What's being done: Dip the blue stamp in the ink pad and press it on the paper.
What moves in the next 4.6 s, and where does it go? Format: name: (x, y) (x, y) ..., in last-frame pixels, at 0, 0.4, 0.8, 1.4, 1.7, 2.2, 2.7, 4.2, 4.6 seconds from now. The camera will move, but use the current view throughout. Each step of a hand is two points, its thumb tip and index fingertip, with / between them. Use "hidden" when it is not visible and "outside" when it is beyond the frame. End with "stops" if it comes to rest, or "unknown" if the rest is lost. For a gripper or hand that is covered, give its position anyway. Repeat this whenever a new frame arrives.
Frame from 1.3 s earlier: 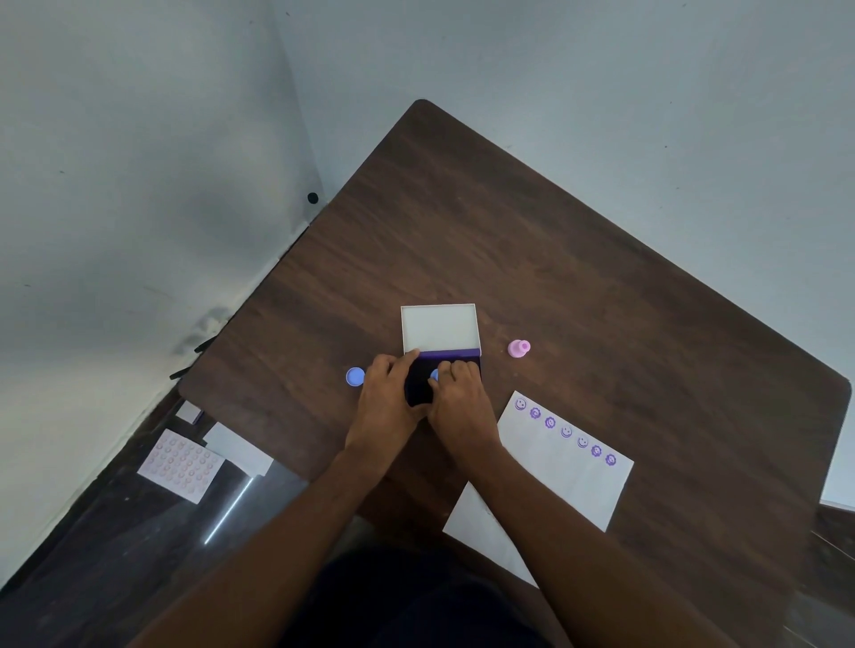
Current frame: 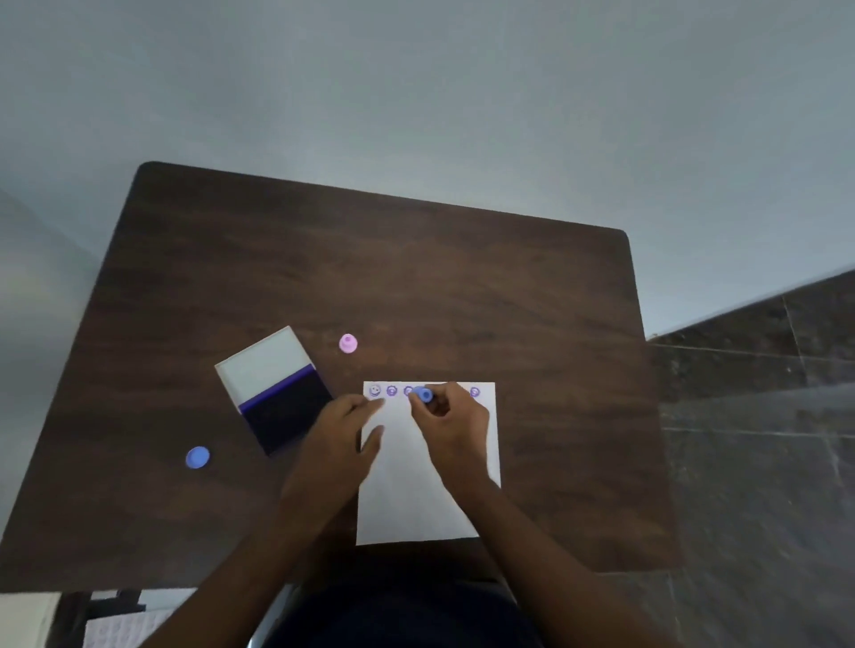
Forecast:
blue stamp: (423, 394) (501, 396) (494, 400) (496, 395) (495, 395) (492, 395) (491, 394) (495, 394) (539, 391)
left hand: (381, 429)/(377, 403) (463, 438)/(467, 401) (470, 439)/(479, 395) (472, 439)/(480, 392) (472, 438)/(481, 392) (470, 436)/(479, 394) (469, 436)/(475, 397) (461, 443)/(478, 399) (473, 431)/(481, 400)
right hand: (410, 395)/(422, 407) (486, 390)/(495, 400) (483, 398)/(492, 404) (485, 395)/(494, 399) (484, 395)/(494, 397) (483, 395)/(490, 398) (476, 394)/(487, 399) (481, 390)/(488, 395) (528, 384)/(532, 392)

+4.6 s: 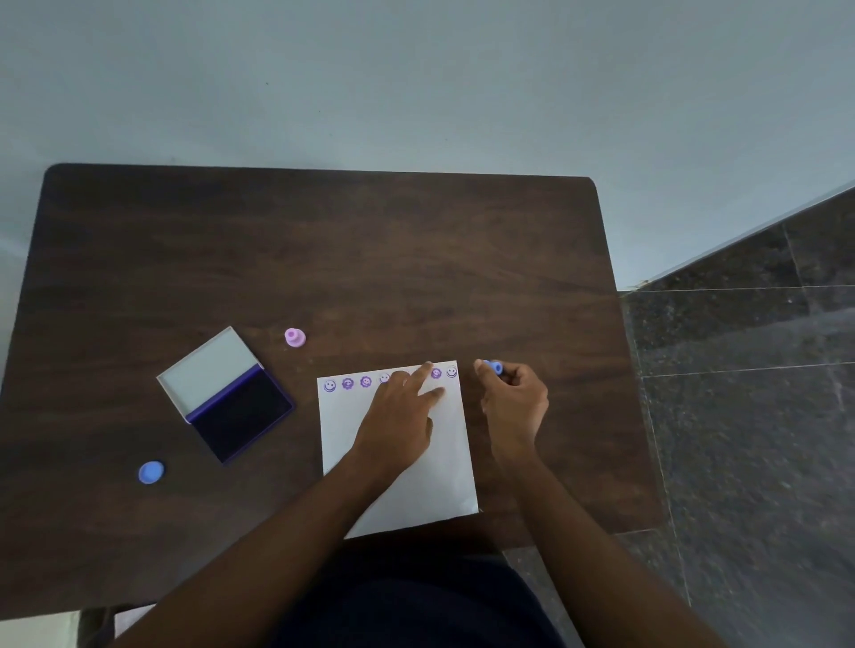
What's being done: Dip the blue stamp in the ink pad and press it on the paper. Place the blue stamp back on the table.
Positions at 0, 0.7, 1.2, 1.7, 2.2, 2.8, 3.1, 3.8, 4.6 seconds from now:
blue stamp: (494, 367) (369, 382) (258, 408) (200, 433) (191, 433) (169, 447) (163, 449) (148, 455) (144, 455)
round blue stamp cap: (151, 472) (151, 472) (151, 472) (151, 472) (126, 483) (151, 468) (155, 459) (145, 458) (141, 456)
left hand: (434, 412)/(441, 380) (338, 419)/(324, 404) (207, 461)/(201, 448) (148, 481)/(105, 474) (130, 474)/(110, 476) (122, 463)/(135, 448) (131, 467)/(126, 446) (134, 472)/(124, 454) (120, 469)/(117, 451)
right hand: (483, 361)/(488, 369) (356, 383)/(363, 380) (242, 410)/(256, 396) (185, 435)/(201, 418) (181, 433)/(191, 420) (162, 449)/(169, 433) (156, 452)/(168, 434) (151, 462)/(153, 442) (144, 462)/(144, 449)

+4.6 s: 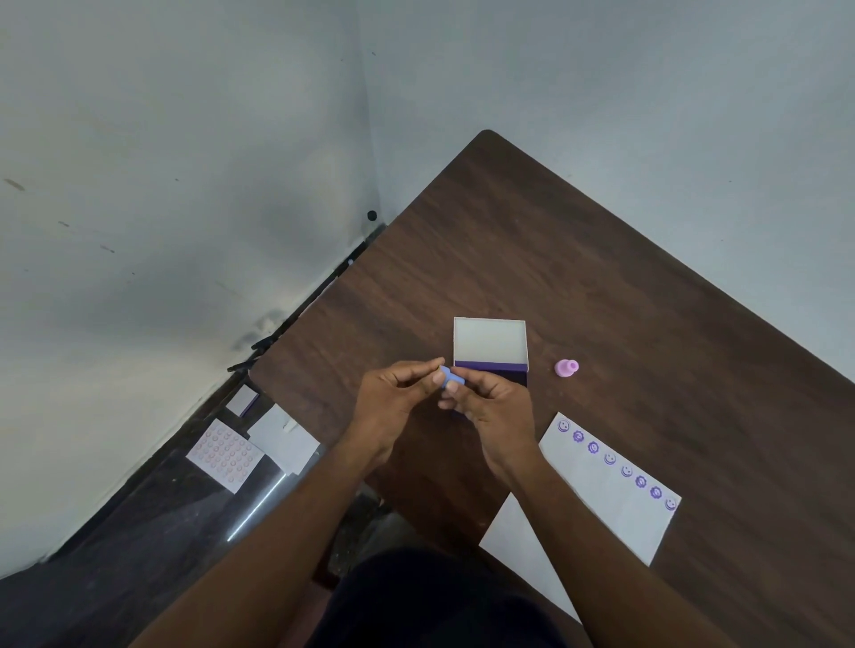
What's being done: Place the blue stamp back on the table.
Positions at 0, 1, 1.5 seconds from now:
blue stamp: (454, 378) (578, 391) (579, 386)
round blue stamp cap: (444, 374) (566, 389) (573, 385)
left hand: (441, 377)/(441, 361) (529, 385)/(524, 379) (555, 370)/(548, 364)
right hand: (451, 383)/(450, 372) (572, 384)/(578, 396) (572, 383)/(578, 391)

